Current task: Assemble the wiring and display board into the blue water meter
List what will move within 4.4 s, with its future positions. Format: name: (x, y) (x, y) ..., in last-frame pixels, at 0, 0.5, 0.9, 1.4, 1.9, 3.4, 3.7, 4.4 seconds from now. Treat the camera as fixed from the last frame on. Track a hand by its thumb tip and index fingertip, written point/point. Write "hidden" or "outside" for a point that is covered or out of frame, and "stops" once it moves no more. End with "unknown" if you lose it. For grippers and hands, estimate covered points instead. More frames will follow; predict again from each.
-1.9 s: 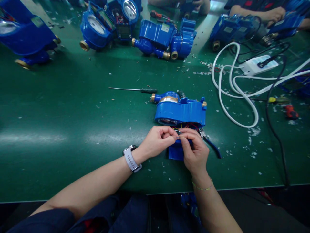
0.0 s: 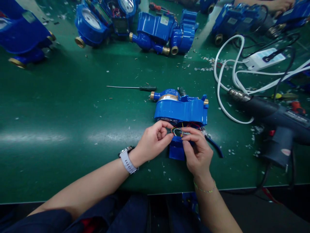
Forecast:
left hand: (173, 134)/(172, 130) (175, 134)/(174, 135) (176, 137)/(173, 139) (176, 136)/(173, 138) (173, 135)/(172, 137) (173, 137)/(174, 138) (173, 136)/(174, 138) (172, 137)/(173, 140)
right hand: (184, 140)/(182, 141) (180, 140)/(182, 133) (176, 134)/(176, 137) (181, 136)/(180, 138) (180, 137)/(176, 138) (180, 136)/(178, 139) (179, 137)/(177, 138) (180, 139)/(175, 139)

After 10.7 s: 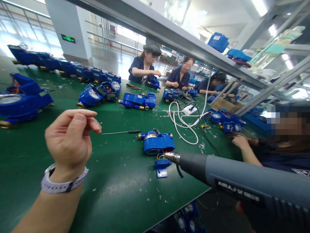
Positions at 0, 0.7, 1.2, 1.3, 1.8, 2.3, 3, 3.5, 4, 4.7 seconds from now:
dark grey heat gun: hidden (204, 146) (190, 136) stops
left hand: (86, 115)/(93, 115) (154, 156)/(155, 156) (158, 161)/(155, 160) (158, 161)/(156, 159) (161, 159)/(160, 160) (161, 158)/(161, 159) (159, 158)/(159, 160) stops

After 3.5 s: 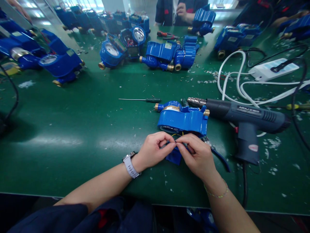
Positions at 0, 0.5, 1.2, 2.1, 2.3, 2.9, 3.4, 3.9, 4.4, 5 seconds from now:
right hand: (179, 143)/(176, 145) (180, 142)/(176, 141) (179, 140)/(175, 141) (177, 143)/(178, 137) (178, 142)/(178, 138) (178, 142)/(178, 139) (176, 141)/(176, 137) (179, 142)/(177, 137) (179, 142)/(178, 141) (179, 141)/(178, 136)

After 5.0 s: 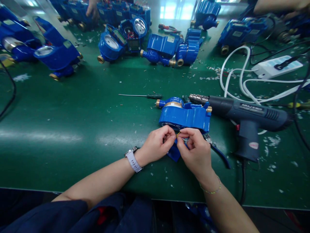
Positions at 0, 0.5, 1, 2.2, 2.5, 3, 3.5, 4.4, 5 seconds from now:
left hand: (175, 136)/(173, 140) (174, 136)/(173, 139) (174, 136)/(174, 139) (172, 135)/(173, 136) (178, 137)/(176, 139) (179, 138)/(180, 140) (178, 138)/(177, 141) (174, 137)/(176, 137) (173, 135)/(173, 134)
right hand: (181, 137)/(180, 132) (181, 138)/(182, 139) (180, 137)/(180, 136) (184, 137)/(182, 130) (184, 137)/(178, 131) (184, 137)/(182, 139) (185, 135)/(183, 138) (183, 138)/(182, 139) (183, 140)/(183, 143)

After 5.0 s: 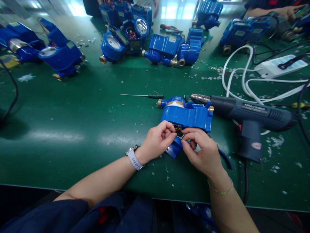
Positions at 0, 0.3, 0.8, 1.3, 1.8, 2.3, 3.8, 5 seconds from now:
left hand: (175, 134)/(175, 134) (175, 137)/(176, 138) (177, 142)/(176, 144) (178, 140)/(178, 142) (176, 141)/(176, 143) (175, 139)/(178, 143) (178, 139)/(177, 141) (174, 141)/(175, 145)

